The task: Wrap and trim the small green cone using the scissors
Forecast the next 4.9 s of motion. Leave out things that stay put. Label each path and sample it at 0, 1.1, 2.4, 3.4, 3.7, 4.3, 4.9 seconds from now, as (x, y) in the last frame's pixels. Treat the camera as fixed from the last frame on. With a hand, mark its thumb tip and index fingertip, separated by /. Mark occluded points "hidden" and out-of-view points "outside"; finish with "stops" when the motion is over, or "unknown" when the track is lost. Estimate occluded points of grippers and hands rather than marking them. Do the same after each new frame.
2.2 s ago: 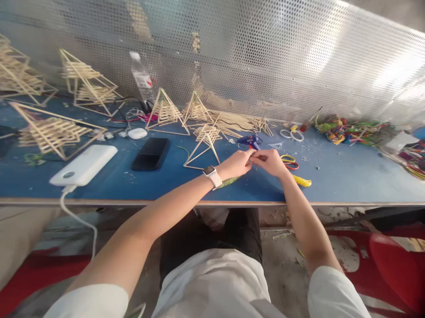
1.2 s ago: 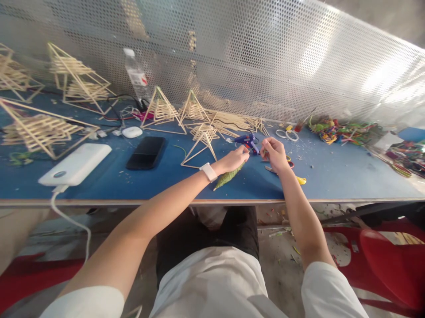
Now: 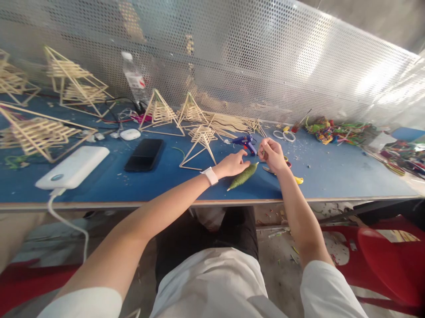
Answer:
green twine-wrapped cone: (243, 177) (250, 192) (239, 179) stops
left hand: (250, 163)/(248, 156) (261, 183)/(252, 184) (252, 154)/(250, 162) (256, 160)/(255, 164) (258, 162)/(255, 167) (257, 159)/(256, 166) (257, 157)/(251, 168)
right hand: (264, 140)/(263, 147) (273, 135)/(270, 141) (256, 150)/(255, 155) (260, 144)/(254, 151) (258, 145)/(254, 152) (259, 145)/(255, 152) (264, 141)/(259, 149)

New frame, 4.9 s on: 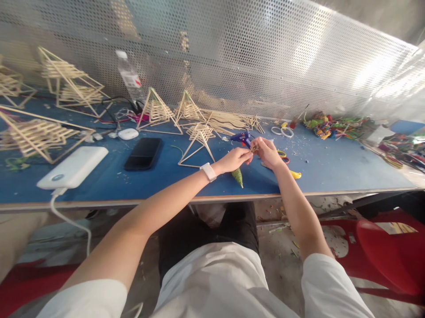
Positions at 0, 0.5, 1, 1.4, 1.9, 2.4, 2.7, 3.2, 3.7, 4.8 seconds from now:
yellow-handled cutters: (294, 175) (294, 175) (277, 169) (277, 166) (270, 164) (273, 163) (276, 167) (273, 171) (274, 167) (277, 167)
left hand: (255, 153)/(249, 164) (255, 153)/(248, 164) (253, 155)/(247, 165) (252, 157)/(247, 166) (254, 160)/(246, 169) (254, 164)/(249, 170) stops
right hand: (261, 136)/(256, 145) (287, 128)/(277, 144) (274, 169)/(273, 164) (274, 169)/(271, 161) (269, 167)/(268, 161) (270, 165)/(271, 159) (275, 169)/(275, 164) (271, 171)/(271, 165) (273, 170)/(273, 164) (273, 169)/(273, 161)

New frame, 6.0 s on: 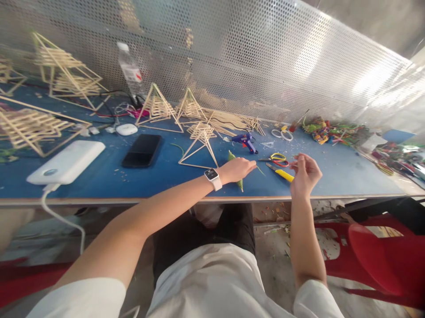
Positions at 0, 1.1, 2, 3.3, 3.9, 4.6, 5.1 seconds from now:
left hand: (255, 167)/(250, 171) (249, 164)/(255, 157) (253, 165)/(252, 167) (251, 161)/(249, 169) (253, 160)/(249, 167) (257, 165)/(252, 169) (253, 164)/(259, 167)
right hand: (301, 154)/(298, 154) (202, 139)/(192, 138) (257, 163)/(254, 164) (271, 164)/(271, 164) (256, 157)/(256, 159) (264, 152)/(263, 156) (264, 155)/(265, 153)

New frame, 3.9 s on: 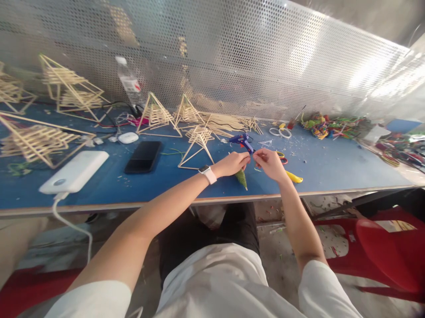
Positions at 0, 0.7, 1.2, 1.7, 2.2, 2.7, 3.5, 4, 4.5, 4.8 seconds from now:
left hand: (250, 159)/(247, 166) (255, 163)/(250, 169) (251, 163)/(257, 166) (256, 162)/(255, 167) (259, 163)/(257, 171) (259, 164)/(254, 173) (258, 163)/(258, 172) (258, 162)/(249, 172) (257, 159)/(253, 169) (257, 162)/(256, 170)
right hand: (253, 156)/(254, 158) (260, 151)/(259, 154) (259, 153)/(261, 151) (257, 157)/(260, 154) stops

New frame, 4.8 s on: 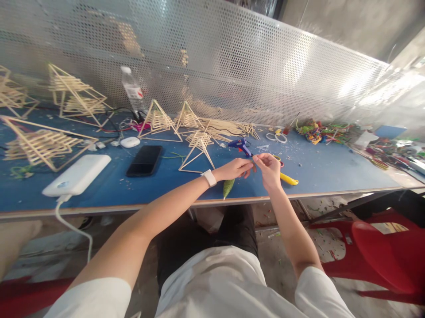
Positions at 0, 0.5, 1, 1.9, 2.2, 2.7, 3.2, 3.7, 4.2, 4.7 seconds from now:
yellow-handled cutters: (288, 178) (288, 178) (288, 178) (277, 174) (277, 176) (273, 179) (267, 175) (266, 176) (269, 178) (274, 183)
left hand: (254, 164)/(253, 173) (254, 164)/(255, 171) (254, 164)/(254, 172) (254, 164)/(247, 172) (254, 164)/(247, 172) (255, 168)/(247, 175) (255, 169)/(247, 177) (254, 173)/(248, 178) stops
right hand: (254, 157)/(258, 158) (255, 158)/(259, 157) (255, 159)/(258, 158) (279, 175)/(277, 172) (276, 181)/(275, 174) (268, 180)/(266, 181) (264, 178)/(263, 173) (263, 177)/(264, 173) (267, 179)/(267, 175) (270, 183)/(270, 179)

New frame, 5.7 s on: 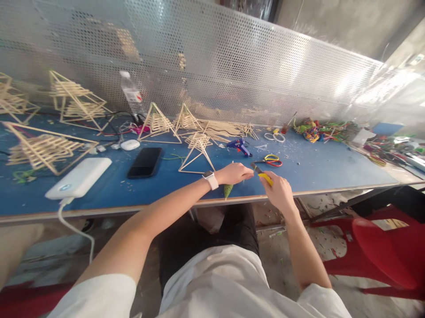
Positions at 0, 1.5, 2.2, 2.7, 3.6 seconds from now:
green twine-wrapped cone: (228, 188) (228, 188) (217, 183) (209, 179) (195, 181)
yellow-handled cutters: (265, 177) (284, 171) stops
left hand: (253, 176)/(246, 181) (251, 172)/(245, 177) (230, 164)/(225, 171) (204, 173)/(202, 186) (186, 186)/(189, 173)
right hand: (263, 177)/(264, 172) (257, 158)/(258, 157) (212, 186)/(212, 185) (213, 191)/(207, 175) (203, 184)/(192, 175)

